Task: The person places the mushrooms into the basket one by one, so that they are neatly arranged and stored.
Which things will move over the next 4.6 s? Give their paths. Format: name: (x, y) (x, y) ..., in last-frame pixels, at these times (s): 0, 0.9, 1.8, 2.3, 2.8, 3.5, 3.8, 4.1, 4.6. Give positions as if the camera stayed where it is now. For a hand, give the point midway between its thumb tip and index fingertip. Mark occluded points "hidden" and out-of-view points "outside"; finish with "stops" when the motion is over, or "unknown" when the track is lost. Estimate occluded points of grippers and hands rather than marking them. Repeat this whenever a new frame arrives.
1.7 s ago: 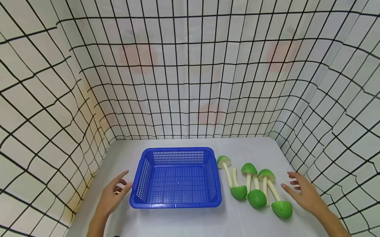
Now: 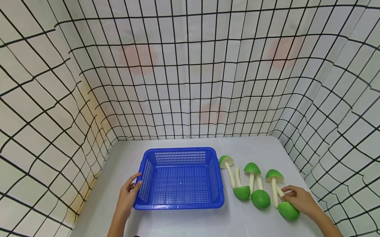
green-capped toy mushroom: (286, 205) (288, 199) (285, 199) (285, 200) (277, 188) (255, 175) (244, 172) (235, 172) (220, 170)
right hand: (283, 192) (286, 189) (284, 186) (284, 189) (276, 177) (257, 165) (245, 162) (236, 161) (223, 160)

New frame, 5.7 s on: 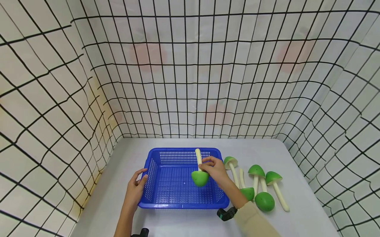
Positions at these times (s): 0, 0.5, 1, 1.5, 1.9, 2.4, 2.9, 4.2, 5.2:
green-capped toy mushroom: (200, 171) (190, 174) (180, 175) (171, 179) (166, 181) (161, 185) (160, 184) (163, 183) (163, 184)
right hand: (203, 163) (193, 166) (184, 168) (175, 171) (170, 174) (166, 177) (165, 179) (169, 177) (192, 171)

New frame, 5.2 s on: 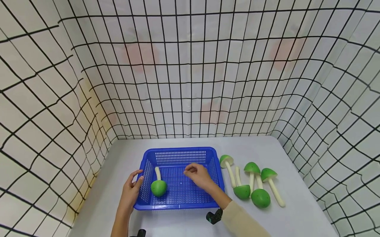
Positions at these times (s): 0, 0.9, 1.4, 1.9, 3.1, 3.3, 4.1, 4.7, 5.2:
right hand: (188, 171) (209, 166) (228, 162) (244, 163) (271, 179) (275, 181) (277, 187) stops

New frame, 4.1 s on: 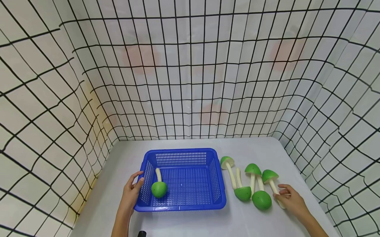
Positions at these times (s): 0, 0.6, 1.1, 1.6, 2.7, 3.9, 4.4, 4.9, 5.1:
green-capped toy mushroom: (273, 184) (273, 184) (273, 183) (277, 179) (254, 162) (213, 155) (200, 159) (188, 163) (185, 166)
right hand: (278, 189) (276, 190) (277, 190) (279, 184) (255, 168) (215, 163) (203, 166) (191, 170) (188, 173)

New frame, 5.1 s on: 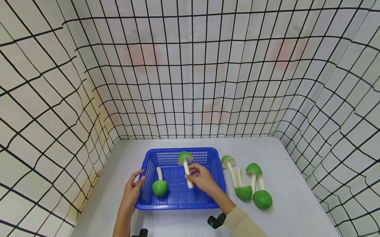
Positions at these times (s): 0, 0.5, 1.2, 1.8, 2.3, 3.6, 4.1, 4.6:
green-capped toy mushroom: (186, 165) (179, 169) (171, 172) (168, 175) (168, 176) (169, 179) stops
right hand: (189, 172) (181, 176) (174, 179) (171, 182) (170, 183) (172, 182) (175, 180) (181, 179)

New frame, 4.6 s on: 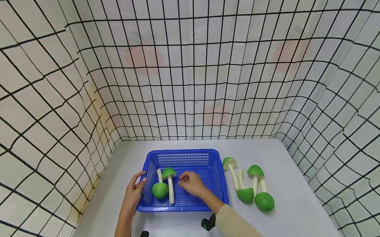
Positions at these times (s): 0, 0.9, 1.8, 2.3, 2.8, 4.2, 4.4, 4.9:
right hand: (182, 180) (196, 177) (225, 167) (237, 167) (246, 169) (262, 180) (263, 183) (267, 186)

